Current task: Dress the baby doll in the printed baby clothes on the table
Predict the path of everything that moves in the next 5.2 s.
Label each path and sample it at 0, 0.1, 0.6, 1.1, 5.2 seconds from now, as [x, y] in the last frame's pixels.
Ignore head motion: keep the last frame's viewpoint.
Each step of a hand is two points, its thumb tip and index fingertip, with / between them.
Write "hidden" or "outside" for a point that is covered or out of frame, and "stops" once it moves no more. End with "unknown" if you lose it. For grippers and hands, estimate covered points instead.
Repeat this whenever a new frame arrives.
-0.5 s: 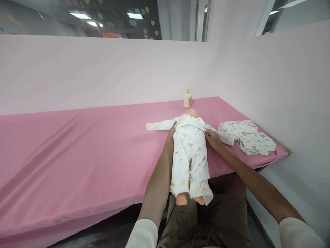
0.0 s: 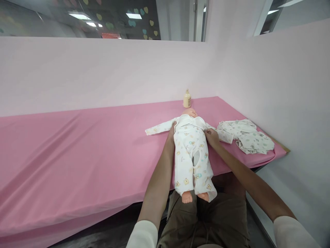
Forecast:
white printed baby shirt: [190, 122] [190, 121] [189, 123] [192, 123] [190, 132]
right hand: [203, 132]/[205, 134] [204, 130]/[206, 130] [204, 129]/[204, 128] [210, 128]/[208, 129] outside/[215, 217]

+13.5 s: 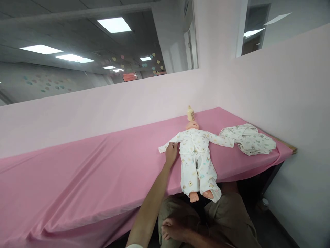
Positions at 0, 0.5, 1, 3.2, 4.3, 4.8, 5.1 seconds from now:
left hand: [175, 143]/[176, 146] [178, 144]/[178, 149] [178, 144]/[178, 149] [188, 134]/[188, 131] stops
right hand: [163, 230]/[164, 232] [164, 232]/[164, 231] [167, 225]/[169, 227] [191, 128]/[193, 129] [193, 131]/[193, 132] stops

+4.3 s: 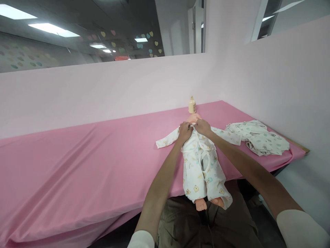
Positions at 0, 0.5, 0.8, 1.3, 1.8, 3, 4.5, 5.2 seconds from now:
left hand: [191, 127]/[193, 128] [190, 127]/[191, 127] [190, 128]/[191, 128] [189, 130]/[192, 127] [189, 130]/[192, 126] [194, 128]/[196, 129] [198, 138]/[199, 134] [197, 134]/[199, 136]
right hand: [197, 125]/[196, 126] [194, 128]/[197, 127] [196, 126]/[194, 127] [194, 128]/[194, 126] [198, 128]/[195, 126] [199, 127]/[200, 129] [201, 134]/[201, 136] [201, 133]/[201, 136]

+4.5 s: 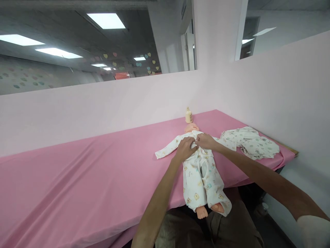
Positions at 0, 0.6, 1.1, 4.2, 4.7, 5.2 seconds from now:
baby doll: [199, 163] [199, 163] [199, 163] [205, 160] stops
white printed baby shirt: [196, 143] [196, 143] [195, 141] [181, 151] [180, 152] [179, 154]
right hand: [198, 142]/[198, 144] [198, 141]/[199, 144] [227, 134]/[228, 137] [175, 141]/[176, 136] [176, 144]/[176, 139] [168, 147]/[168, 142]

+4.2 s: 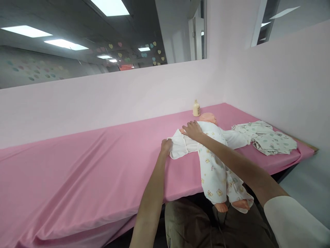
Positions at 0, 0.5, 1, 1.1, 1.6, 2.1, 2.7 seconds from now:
white printed baby shirt: [189, 143] [188, 145] [187, 146] [187, 147] [189, 144] [225, 137] [235, 130]
right hand: [184, 133]/[184, 128] [185, 136]/[185, 131] [177, 139]/[177, 134] [176, 141]/[176, 136] [226, 130]/[226, 129] [239, 135]/[240, 137] [256, 123]/[256, 124]

